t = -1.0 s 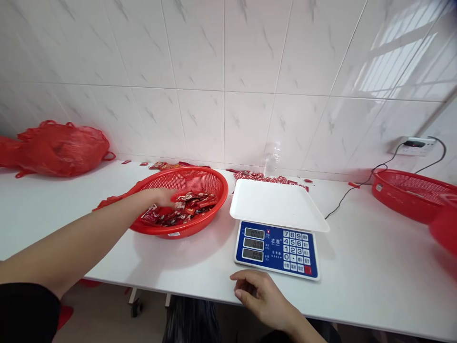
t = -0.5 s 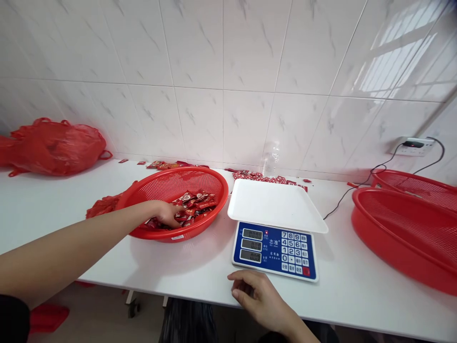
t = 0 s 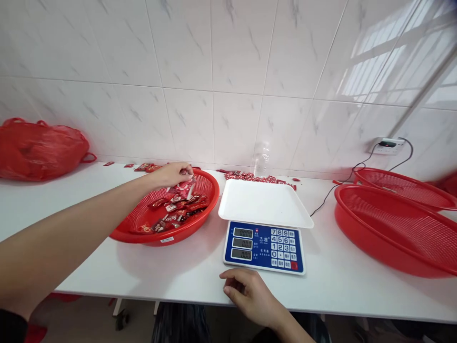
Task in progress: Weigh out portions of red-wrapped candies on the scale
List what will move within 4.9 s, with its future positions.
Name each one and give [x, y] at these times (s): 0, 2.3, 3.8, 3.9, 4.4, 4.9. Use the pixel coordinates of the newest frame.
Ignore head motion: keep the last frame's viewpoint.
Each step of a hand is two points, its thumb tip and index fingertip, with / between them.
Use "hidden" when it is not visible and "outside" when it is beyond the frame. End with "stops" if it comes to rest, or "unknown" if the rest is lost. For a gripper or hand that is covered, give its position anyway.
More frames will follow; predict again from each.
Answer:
handful of red-wrapped candies: [185, 187] [259, 200] [259, 200] [259, 200] [259, 200] [254, 202]
left hand: [193, 180]/[193, 178] [195, 214]/[198, 206] [261, 203]/[258, 189] [261, 197]/[256, 185] [243, 205]/[238, 196] [248, 202]/[245, 193]
right hand: [227, 290]/[219, 280] [227, 288]/[220, 279] [227, 287]/[219, 277] [227, 287]/[219, 277] [228, 287]/[219, 280] [261, 192]/[264, 185]

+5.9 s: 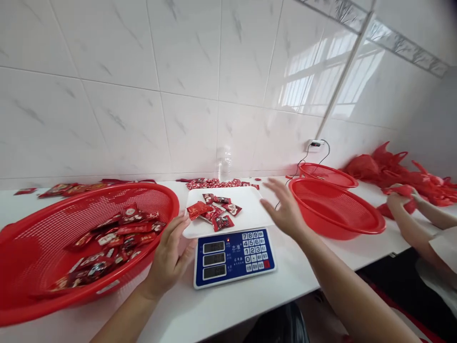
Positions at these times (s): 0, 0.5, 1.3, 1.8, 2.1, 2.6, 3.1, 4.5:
handful of red-wrapped candies: [221, 212] [221, 212] [221, 212] [221, 212] [221, 212] [221, 212] [217, 215] [210, 211]
few red candy packets: hidden hidden hidden hidden [233, 211] [232, 204] [185, 250] [185, 248]
left hand: [191, 243]/[190, 222] [192, 247]/[190, 225] [197, 248]/[196, 228] [194, 248]/[193, 227] [194, 248]/[193, 228] [195, 251]/[193, 231] [191, 251]/[195, 247] [191, 250]/[193, 243]
right hand: [263, 202]/[263, 186] [225, 221]/[223, 202] [253, 263]/[255, 255] [225, 222]/[223, 213] [234, 211]/[233, 205] [240, 204]/[236, 204] [222, 230]/[219, 225] [211, 211]/[211, 210]

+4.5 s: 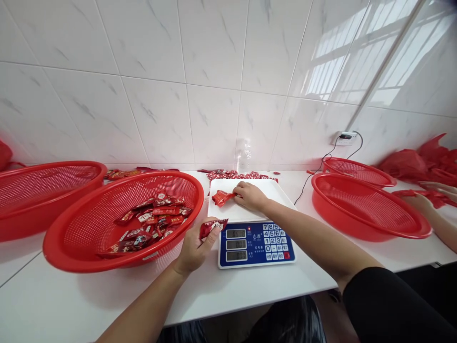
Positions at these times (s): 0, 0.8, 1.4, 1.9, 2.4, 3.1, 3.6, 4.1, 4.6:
handful of red-wrapped candies: [234, 195] [341, 196] [342, 202] stops
few red candy packets: [212, 227] [212, 228] [211, 228] [215, 230] [229, 233] hidden hidden hidden hidden
orange-red candy packets: [221, 198] [221, 198] [218, 200] [336, 171] hidden hidden hidden hidden hidden
portion of red-wrapped candies: hidden hidden hidden hidden hidden hidden [169, 216] [168, 197] [227, 181]
left hand: [217, 228]/[218, 223] [218, 229]/[221, 225] [217, 228]/[220, 225] [221, 232]/[224, 226] [234, 236]/[237, 233] unknown
right hand: [233, 196]/[232, 195] [328, 182]/[330, 181] [216, 207]/[210, 200] [331, 171]/[330, 167] [248, 247]/[241, 227] [210, 318]/[199, 307] [211, 316]/[200, 305] [212, 315]/[201, 303] [212, 311]/[202, 299]

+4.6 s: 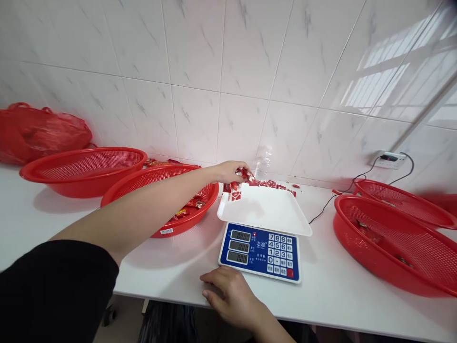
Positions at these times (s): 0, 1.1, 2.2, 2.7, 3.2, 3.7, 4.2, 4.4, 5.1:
portion of red-wrapped candies: [241, 181] [265, 199] [253, 201] stops
small handful of red-wrapped candies: hidden hidden hidden [184, 203] [187, 198] [238, 179] [254, 193] [259, 192] hidden
left hand: [243, 181]/[251, 174] [269, 204]/[264, 201] [260, 192]/[255, 194] [191, 206]/[189, 195] [184, 207]/[183, 200] [242, 189]/[242, 184] [263, 195]/[260, 181] [265, 201]/[258, 190] [268, 200]/[265, 195]

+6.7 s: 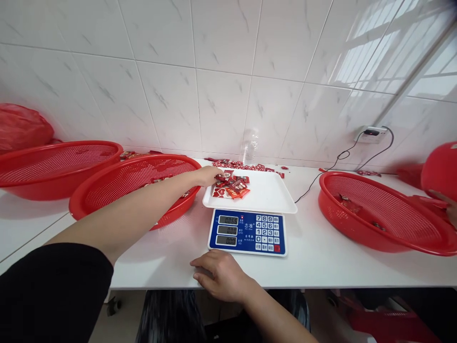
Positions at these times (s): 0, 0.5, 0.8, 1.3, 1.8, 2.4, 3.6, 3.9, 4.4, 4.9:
portion of red-wrapped candies: [232, 186] [232, 186] [232, 186] [232, 186] [232, 186] [220, 185] [341, 183] hidden hidden hidden
single red candy packet: hidden hidden hidden hidden hidden hidden [213, 183] [213, 183] [209, 189] [353, 158]
right hand: [196, 278]/[189, 266] [196, 278]/[190, 267] [197, 276]/[190, 266] [196, 276]/[189, 266] [220, 219]/[221, 197] [214, 194]/[217, 180] [337, 173]/[344, 171] [309, 172]/[315, 168] [214, 193]/[210, 190] [351, 163]/[348, 152]

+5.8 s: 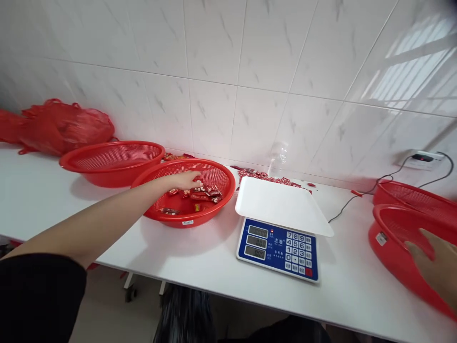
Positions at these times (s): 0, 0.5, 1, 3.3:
bunch of red candy packets: hidden [209, 194] [210, 197] [261, 203]
left hand: [205, 183]/[202, 176] [207, 211]/[210, 192] [203, 209]/[212, 195] unknown

